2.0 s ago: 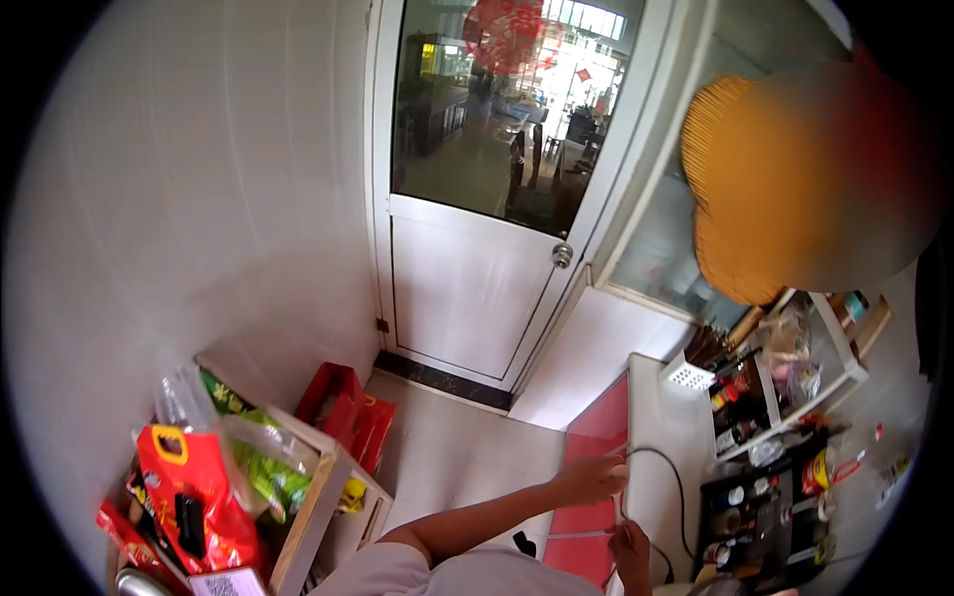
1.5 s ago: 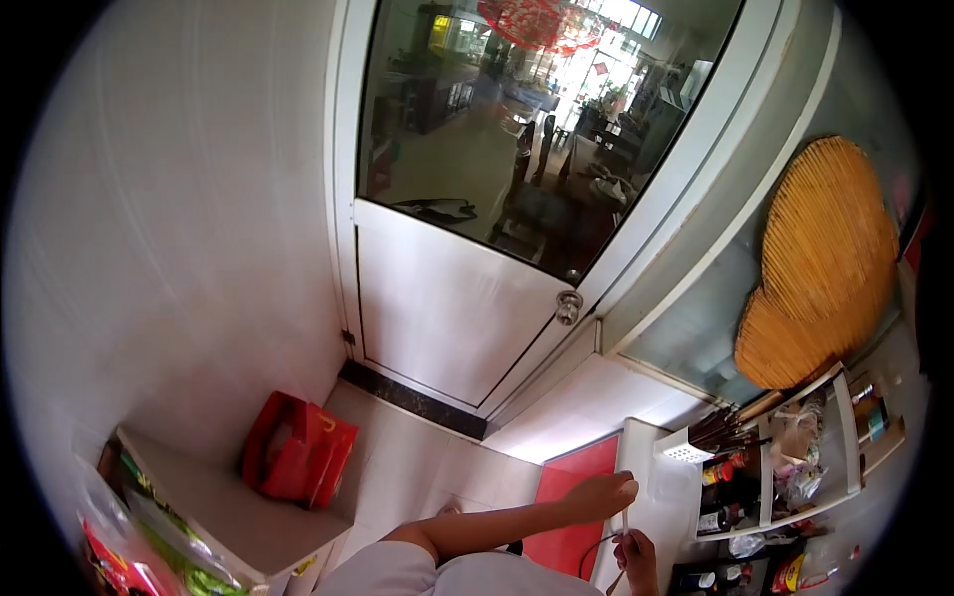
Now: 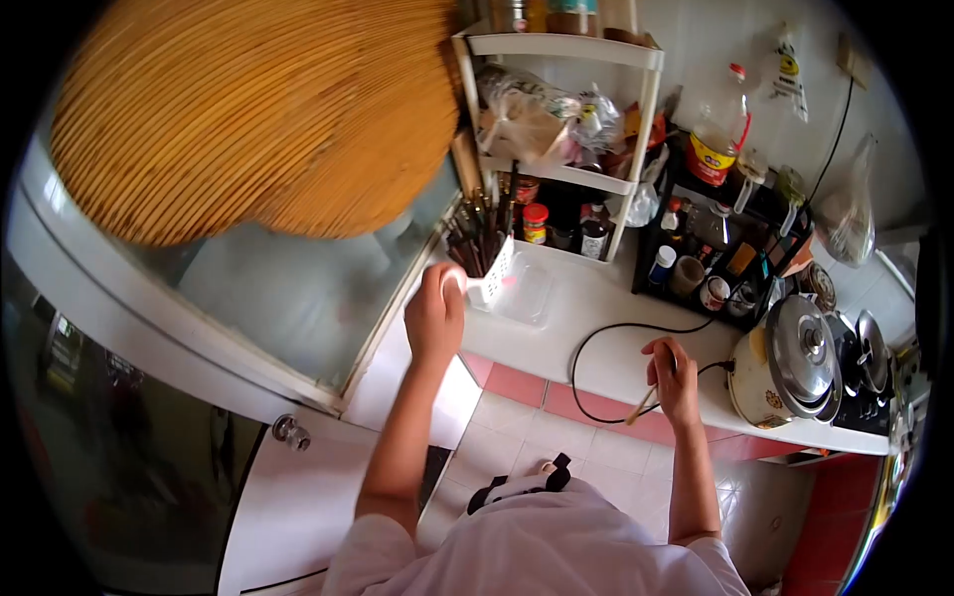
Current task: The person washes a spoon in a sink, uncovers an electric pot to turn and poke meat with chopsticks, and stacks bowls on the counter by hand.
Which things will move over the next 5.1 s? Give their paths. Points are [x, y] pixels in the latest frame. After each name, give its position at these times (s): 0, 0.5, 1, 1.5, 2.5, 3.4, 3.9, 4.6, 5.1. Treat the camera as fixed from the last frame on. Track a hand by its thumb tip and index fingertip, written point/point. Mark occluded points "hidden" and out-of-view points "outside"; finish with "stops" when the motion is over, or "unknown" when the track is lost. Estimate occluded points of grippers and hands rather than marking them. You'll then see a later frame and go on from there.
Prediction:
metal spoon with gold handle: [647, 399] [654, 380] [639, 345] [573, 250] hidden hidden hidden hidden hidden
left hand: [452, 281]/[451, 270] [516, 198]/[509, 195] [510, 179]/[504, 176] [496, 192]/[496, 191] [555, 171]/[550, 155] [676, 357]/[685, 339] [818, 342]/[819, 337] [824, 351]/[831, 336] [827, 337]/[831, 322]
right hand: [661, 345]/[651, 358] [676, 357]/[668, 360] [665, 323]/[657, 328] [594, 248]/[586, 246] [485, 250]/[485, 247] [662, 491]/[667, 480] [708, 531]/[713, 523] [839, 398]/[835, 405] [842, 400]/[836, 407]

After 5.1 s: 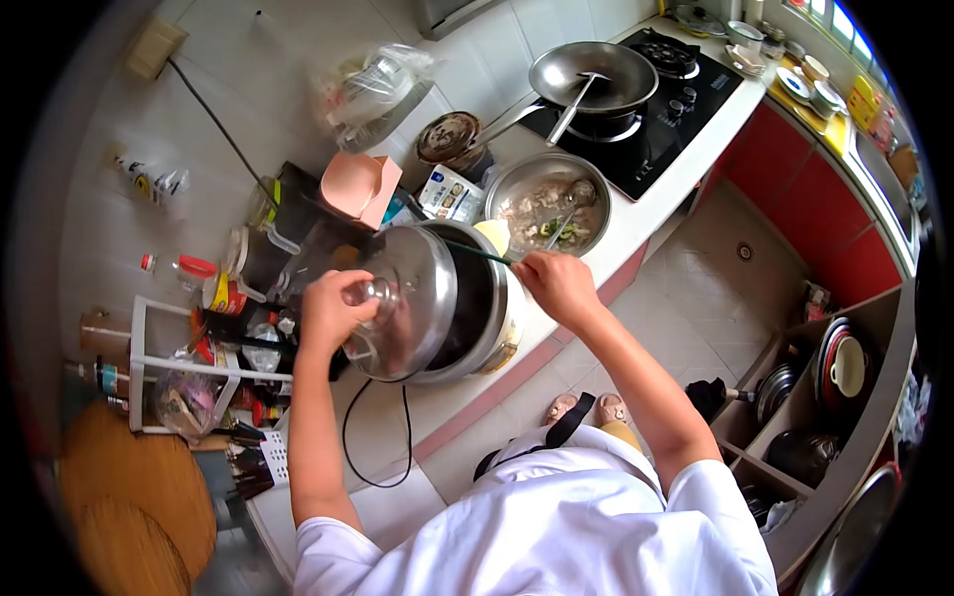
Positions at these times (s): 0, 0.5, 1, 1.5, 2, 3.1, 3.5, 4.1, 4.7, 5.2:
steel pot lid: [398, 302] [338, 303] [357, 302] [362, 300] [314, 304] [309, 411] stops
dark green chopstick: [489, 256] [502, 251] [521, 247] [536, 251] [518, 251] [416, 321] [429, 326] [405, 323] [457, 311] [479, 287]
left hand: [373, 303]/[366, 277] [309, 308]/[305, 285] [325, 302]/[319, 282] [327, 306]/[319, 286] [292, 328]/[296, 312] [293, 433]/[299, 415] [297, 429]/[302, 411] unknown
right hand: [519, 270]/[532, 276] [549, 267]/[558, 272] [574, 258]/[585, 263] [580, 231]/[573, 225] [552, 223]/[551, 216] [418, 298]/[411, 298] [432, 307]/[423, 308] [397, 290]/[398, 287] [461, 270]/[464, 279] [507, 207]/[509, 231]

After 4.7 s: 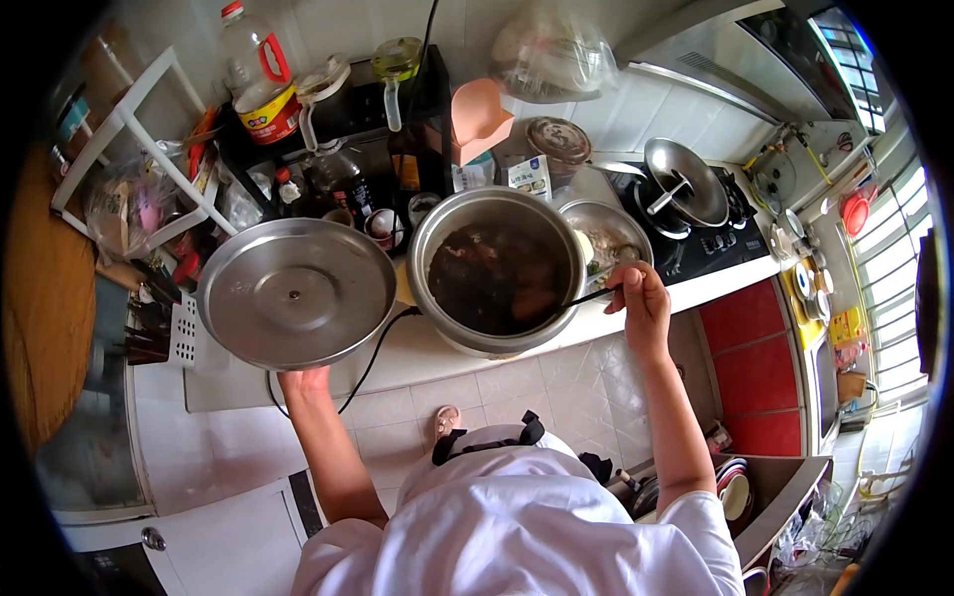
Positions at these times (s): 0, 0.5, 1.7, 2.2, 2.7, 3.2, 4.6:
steel pot lid: [295, 294] [298, 295] [288, 309] [300, 335] [315, 307] [302, 332] [304, 338]
dark green chopstick: [592, 297] [616, 288] [582, 279] [560, 285] [541, 261] [538, 267] [482, 295]
left hand: [280, 312]/[292, 298] [284, 313]/[296, 298] [282, 334]/[286, 320] [289, 354]/[296, 355] [298, 324]/[299, 319] [258, 367]/[272, 358] [148, 282]/[146, 286]
right hand: [630, 269]/[612, 275] [689, 253]/[668, 266] [608, 244]/[598, 262] [581, 243]/[575, 259] [583, 212]/[572, 235] [582, 214]/[569, 235] [513, 270]/[509, 257]

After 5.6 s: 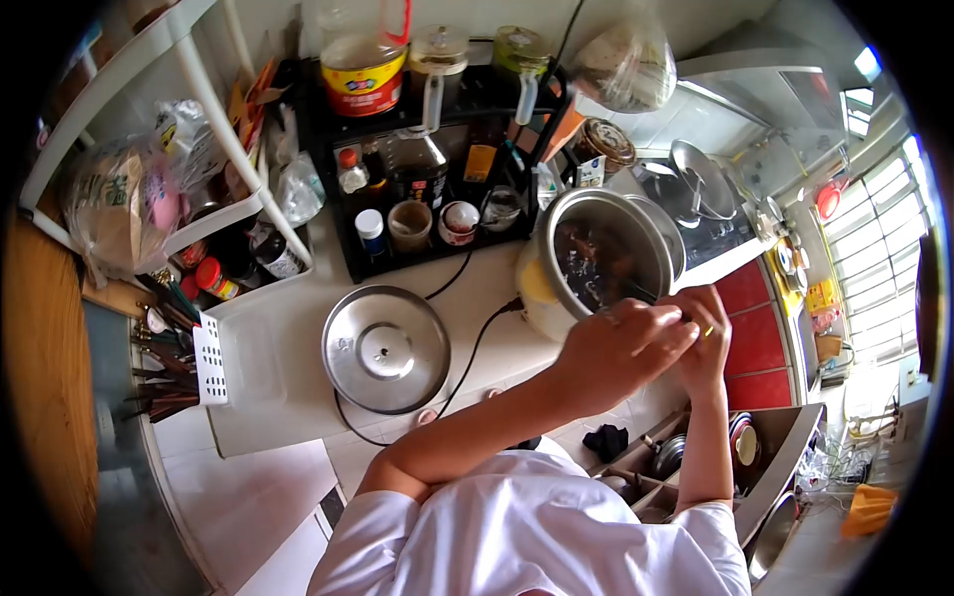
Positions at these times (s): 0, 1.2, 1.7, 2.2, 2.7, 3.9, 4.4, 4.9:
dark green chopstick: [647, 294] [630, 252] [657, 251] [674, 254] [666, 241] [650, 246] [658, 273] [659, 278]
dark green chopstick: [678, 317] [630, 248] [657, 247] [675, 249] [667, 237] [651, 242] [666, 269] [630, 241]
left hand: [665, 348]/[687, 331] [495, 371]/[497, 365] [496, 372]/[498, 365] [494, 377]/[497, 366] [494, 379]/[498, 366] [494, 398]/[491, 380] [669, 279]/[681, 262] [632, 215]/[622, 211]
right hand: [671, 315]/[669, 300] [645, 252]/[643, 242] [659, 255]/[656, 245] [687, 251]/[683, 243] [665, 241]/[660, 237] [659, 252]/[654, 241] [650, 279]/[652, 265] [663, 277]/[659, 266]

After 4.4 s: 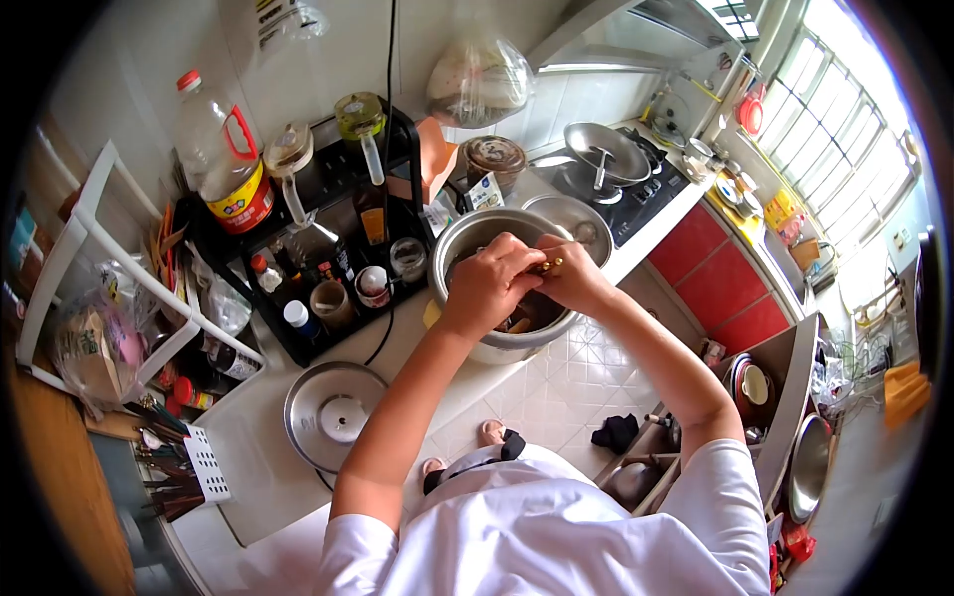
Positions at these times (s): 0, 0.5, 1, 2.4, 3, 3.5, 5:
dark green chopstick: [537, 273] [542, 276] [548, 278] [550, 276] [549, 281] [595, 316] [588, 335]
dark green chopstick: [537, 267] [488, 256] [501, 255] [510, 268] [512, 256] [433, 301] [293, 431]
left hand: [538, 276]/[540, 256] [479, 232]/[470, 231] [494, 225]/[483, 224] [517, 240]/[512, 241] [516, 233]/[513, 231] [404, 304]/[406, 299] [303, 465]/[303, 462]
right hand: [530, 282]/[527, 268] [546, 274]/[538, 265] [552, 277]/[543, 271] [557, 275]/[549, 269] [558, 276]/[552, 269] [595, 317]/[595, 309] [598, 362]/[594, 357]

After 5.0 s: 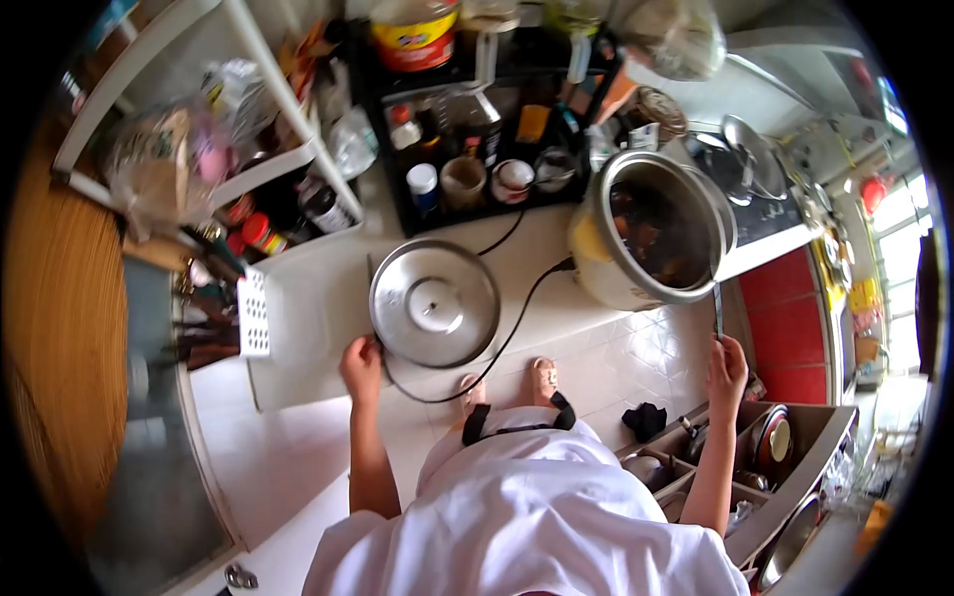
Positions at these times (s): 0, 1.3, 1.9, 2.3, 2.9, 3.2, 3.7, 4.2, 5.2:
steel pot lid: [434, 304] [431, 302] [455, 290] [456, 293] [625, 238] [712, 230] [750, 244] [737, 251] [741, 250]
dark green chopstick: [717, 314] [509, 318] [517, 318] [551, 341] [758, 275] [747, 247] [745, 239] [740, 233] [744, 250]
left hand: [371, 342]/[370, 339] [406, 327]/[408, 314] [439, 310]/[433, 288] [413, 300]/[413, 283] [521, 223]/[512, 193] [643, 199]/[639, 165] [704, 205]/[702, 181] [695, 210]/[690, 190] [698, 217]/[694, 191]
right hand: [716, 344]/[713, 337] [542, 351]/[536, 338] [548, 347]/[544, 339] [583, 366]/[583, 358] [766, 326]/[766, 311] [745, 286]/[748, 273] [744, 271]/[747, 264] [737, 262]/[743, 260] [742, 266]/[748, 256]

